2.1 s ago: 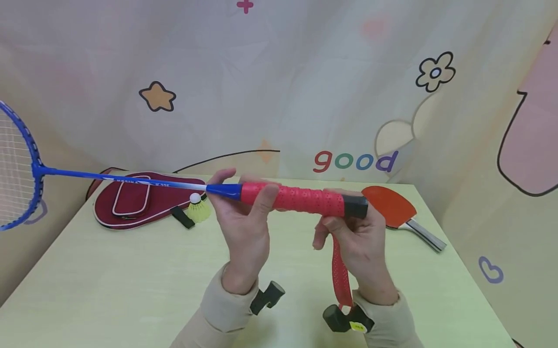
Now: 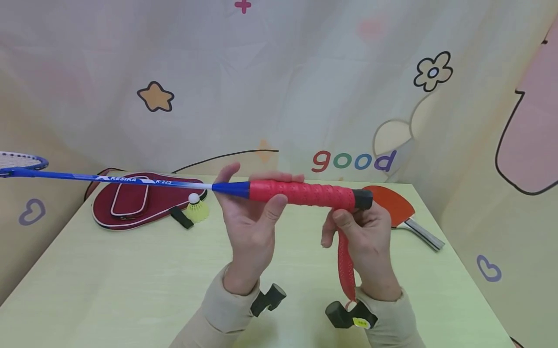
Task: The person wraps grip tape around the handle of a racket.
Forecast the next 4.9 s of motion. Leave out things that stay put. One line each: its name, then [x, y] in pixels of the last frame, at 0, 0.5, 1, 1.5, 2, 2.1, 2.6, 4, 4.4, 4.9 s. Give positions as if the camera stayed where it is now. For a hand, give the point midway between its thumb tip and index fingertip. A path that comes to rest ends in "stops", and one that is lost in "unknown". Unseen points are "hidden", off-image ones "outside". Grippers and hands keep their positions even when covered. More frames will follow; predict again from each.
right hand: [332, 204] [332, 204] [327, 202] [330, 201] [325, 197] [325, 195] [332, 192] stops

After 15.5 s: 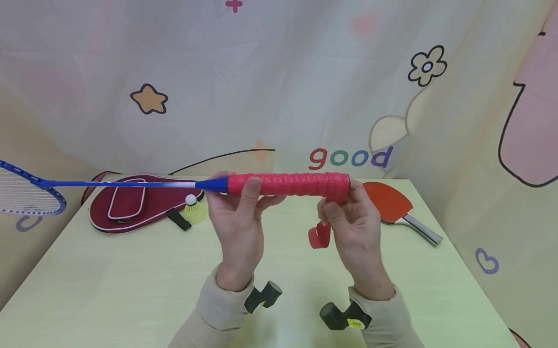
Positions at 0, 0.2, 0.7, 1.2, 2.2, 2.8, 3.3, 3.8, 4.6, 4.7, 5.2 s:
blue badminton racket: [202, 185] [204, 185] [208, 179] [206, 183] [210, 184] [210, 182] [216, 181] [212, 182] [216, 182] [213, 183] [212, 185]
red grip tape: [323, 186] [324, 189] [325, 190] [325, 189] [329, 187] [329, 194] [333, 188] [331, 196] [334, 190] [332, 189] [334, 193]
left hand: [249, 176] [250, 176] [254, 174] [254, 177] [258, 176] [259, 179] [260, 173] [260, 177] [264, 176] [263, 175] [261, 180]

